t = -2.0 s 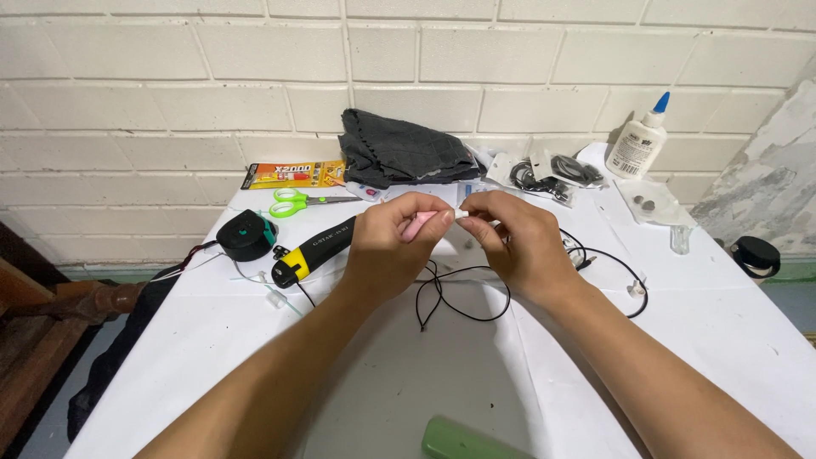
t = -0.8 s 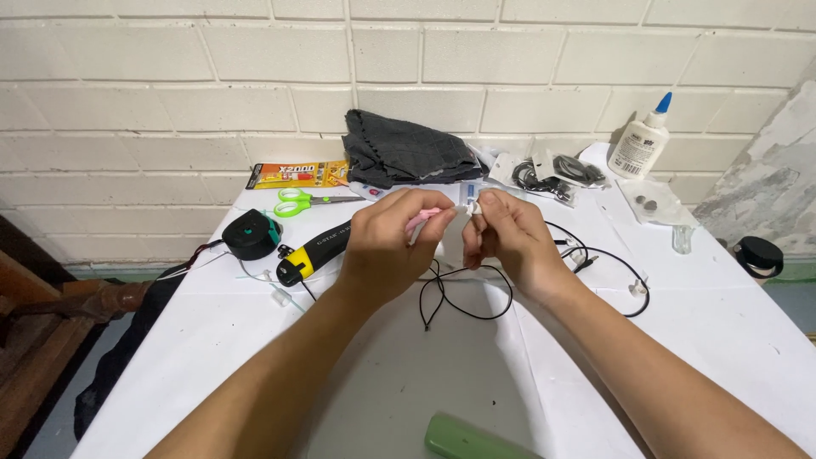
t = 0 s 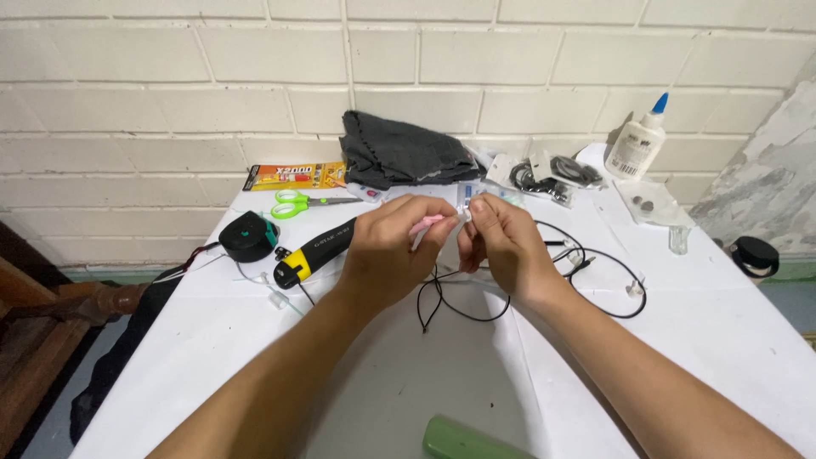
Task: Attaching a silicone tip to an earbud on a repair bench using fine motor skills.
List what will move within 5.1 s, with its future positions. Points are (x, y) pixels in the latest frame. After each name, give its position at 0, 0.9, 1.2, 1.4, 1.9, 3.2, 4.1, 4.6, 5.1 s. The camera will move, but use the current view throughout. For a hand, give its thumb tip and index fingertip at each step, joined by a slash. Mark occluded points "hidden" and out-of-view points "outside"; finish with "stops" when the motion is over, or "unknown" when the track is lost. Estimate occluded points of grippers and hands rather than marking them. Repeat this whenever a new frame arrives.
pink pen-shaped tool with metal tip: (418, 226) (418, 229) (419, 231) (423, 235) (422, 236) (420, 239) (423, 237) (425, 249) (427, 243)
small white earbud piece: (467, 214) (465, 217) (466, 222) (472, 224) (487, 229) (487, 229) (487, 229) (480, 224) (474, 219)
left hand: (451, 214)/(454, 216) (450, 217)/(453, 218) (452, 219)/(455, 220) (457, 222)/(460, 224) (427, 228)/(430, 224) (432, 236)/(437, 241) (431, 236)/(438, 244) (438, 247)/(440, 244) (438, 242)/(441, 241)
right hand: (476, 198)/(466, 237) (473, 199)/(464, 243) (469, 202)/(462, 239) (513, 176)/(494, 212) (542, 186)/(550, 176) (468, 242)/(463, 229) (522, 193)/(520, 180) (474, 247)/(477, 243) (492, 229)/(479, 213)

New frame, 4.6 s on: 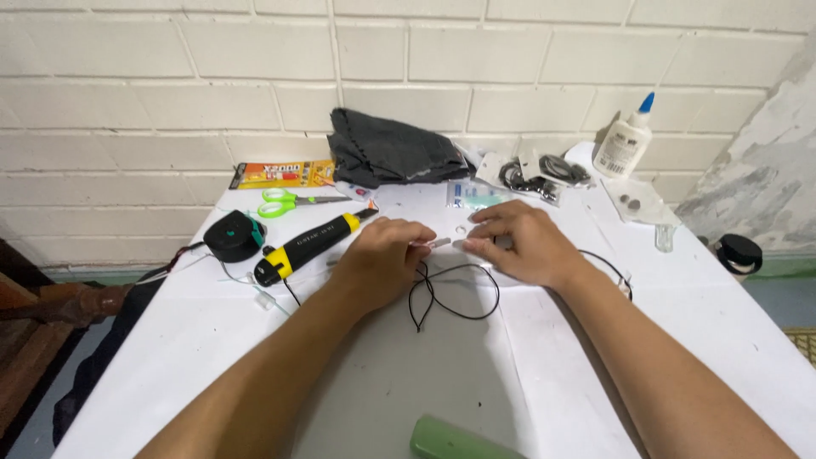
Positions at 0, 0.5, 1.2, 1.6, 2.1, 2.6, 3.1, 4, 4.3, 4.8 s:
pink pen-shaped tool with metal tip: (416, 245) (418, 239) (413, 236) (407, 238) (383, 236) (408, 235) (404, 235) (410, 232) (413, 231) (372, 202)
small white earbud piece: (471, 220) (465, 215) (465, 219) (458, 228) (452, 235) (460, 228) (448, 227) (449, 222) (453, 223) (484, 195)
left hand: (429, 243)/(431, 240) (429, 238)/(432, 237) (434, 232)/(438, 232) (437, 231)/(443, 229) (430, 233)/(435, 235) (437, 226)/(438, 226) (426, 227)/(430, 232) (431, 222)/(438, 225) (437, 221)/(442, 226) (415, 203)/(416, 203)
right hand: (465, 243)/(468, 239) (484, 224)/(470, 208) (467, 228)/(463, 205) (454, 238)/(448, 220) (452, 244)/(447, 225) (520, 200)/(530, 179) (621, 282)/(599, 267) (453, 230)/(449, 212) (455, 227)/(449, 215) (483, 205)/(479, 186)

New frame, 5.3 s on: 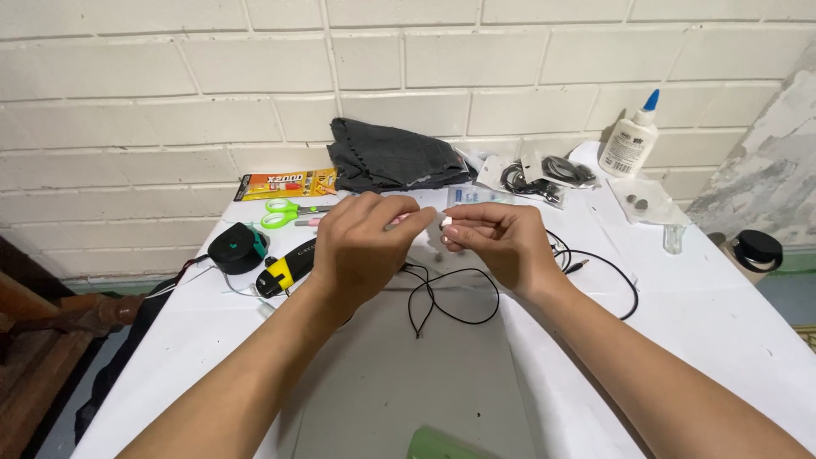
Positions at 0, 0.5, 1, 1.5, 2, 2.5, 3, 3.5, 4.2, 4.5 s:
pink pen-shaped tool with metal tip: (383, 222) (389, 223) (368, 206) (359, 185) (434, 231) (427, 231) (412, 224) (415, 228) (425, 230) (425, 231)
small white earbud piece: (446, 222) (443, 225) (512, 176) (482, 209) (460, 220) (450, 224) (467, 213) (464, 217) stops
left hand: (413, 217)/(423, 218) (410, 215)/(421, 222) (387, 205)/(395, 209) (365, 185)/(366, 160) (443, 240)/(443, 214) (437, 234)/(436, 216) (417, 227)/(421, 206) (422, 229)/(428, 209) (419, 235)/(428, 225) (418, 234)/(425, 231)
right hand: (447, 233)/(448, 214) (444, 234)/(445, 218) (511, 183)/(514, 171) (477, 224)/(482, 201) (457, 223)/(465, 222) (454, 226)/(459, 225) (468, 227)/(471, 207) (465, 229)/(465, 209) (463, 231)/(462, 212) (464, 233)/(459, 214)

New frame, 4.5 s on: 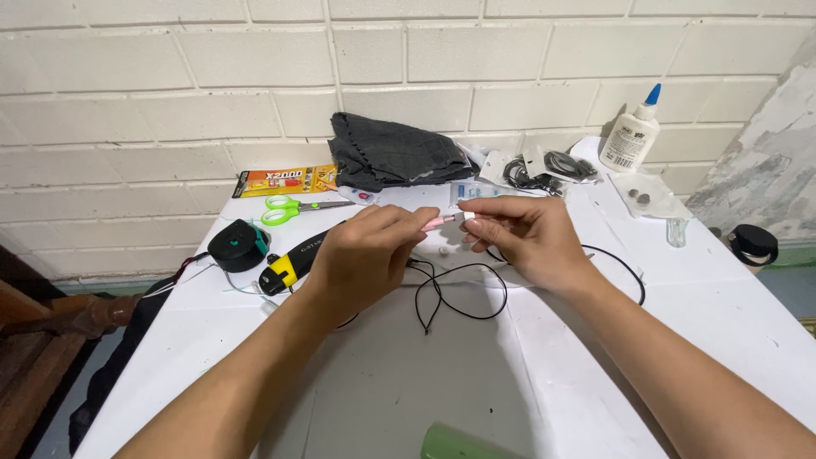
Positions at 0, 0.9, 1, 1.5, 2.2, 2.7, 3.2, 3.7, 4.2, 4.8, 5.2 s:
pink pen-shaped tool with metal tip: (431, 224) (429, 226) (428, 224) (425, 228) (395, 184) (406, 222) (444, 227) stops
small white earbud piece: (468, 215) (470, 227) (471, 225) (477, 223) (471, 215) (467, 209) (479, 202) (485, 193) (485, 194) (472, 201) (477, 199)
left hand: (423, 228)/(431, 224) (423, 229)/(444, 213) (423, 228)/(446, 212) (430, 229)/(450, 215) (388, 196)/(408, 177) (407, 210)/(398, 208) (445, 243)/(456, 214) (437, 239)/(450, 208) (434, 240)/(447, 209) (428, 242)/(445, 208) (438, 240)/(452, 206)
right hand: (470, 227)/(464, 207) (460, 248)/(461, 226) (461, 244)/(460, 223) (461, 243)/(468, 215) (461, 233)/(465, 203) (461, 223)/(465, 202) (472, 214)/(487, 203) (471, 203)/(487, 191) (476, 205)/(494, 198) (468, 210)/(475, 193) (474, 208)/(481, 195)

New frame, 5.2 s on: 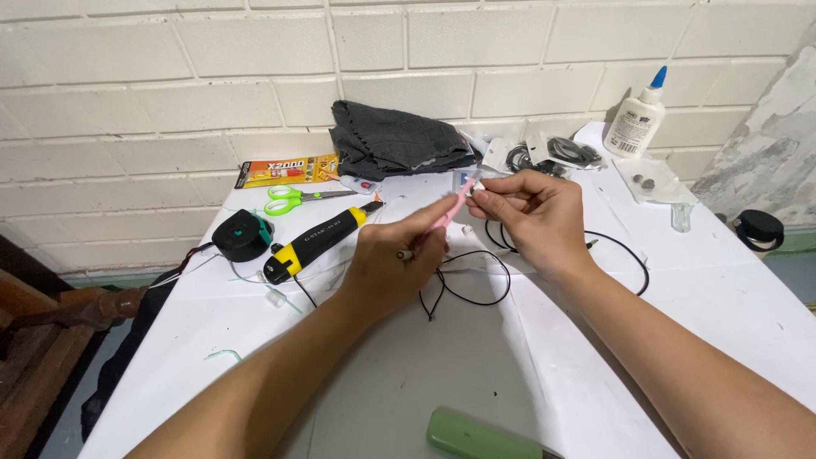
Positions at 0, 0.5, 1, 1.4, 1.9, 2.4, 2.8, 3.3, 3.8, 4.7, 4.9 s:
pink pen-shaped tool with metal tip: (445, 218) (440, 215) (437, 217) (436, 215) (440, 211) (445, 210) (432, 219) (433, 222) (429, 214) (438, 219) (431, 215)
left hand: (439, 229)/(453, 195) (432, 226)/(450, 193) (431, 227)/(444, 196) (428, 226)/(446, 195) (430, 229)/(446, 196) (434, 233)/(450, 199) (429, 231)/(442, 194) (430, 233)/(445, 199) (422, 223)/(437, 193) (431, 227)/(450, 200) (420, 224)/(436, 195)
right hand: (475, 196)/(482, 184) (470, 195)/(477, 187) (477, 186)/(481, 187) (472, 189)/(482, 173) (472, 192)/(492, 170) (469, 197)/(497, 168) (468, 199)/(496, 168) (468, 207)/(477, 180) (472, 201)/(489, 162) (464, 205)/(498, 155) (469, 206)/(501, 153)

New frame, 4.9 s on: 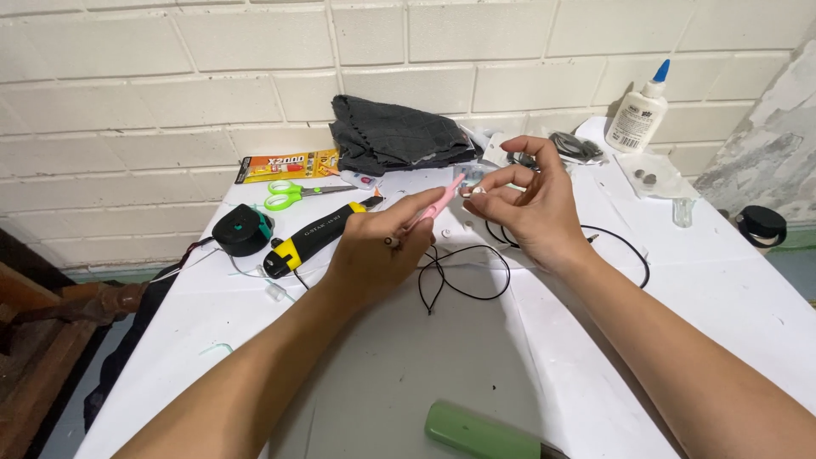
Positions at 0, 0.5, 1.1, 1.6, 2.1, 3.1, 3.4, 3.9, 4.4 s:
small white earbud piece: (477, 190) (472, 185) (468, 193) (467, 194) (471, 189) (469, 195) (472, 198) (459, 202) (465, 204)
left hand: (422, 220)/(439, 190) (432, 225)/(449, 199) (432, 221)/(451, 193) (429, 216)/(446, 188) (422, 215)/(438, 193) (434, 215)/(435, 203) (434, 216)/(440, 212) (422, 207)/(420, 216) (416, 205)/(411, 227)
right hand: (472, 201)/(505, 148) (471, 199)/(498, 154) (476, 199)/(485, 163) (475, 199)/(478, 172) (479, 195)/(480, 167) (471, 204)/(463, 180) stops

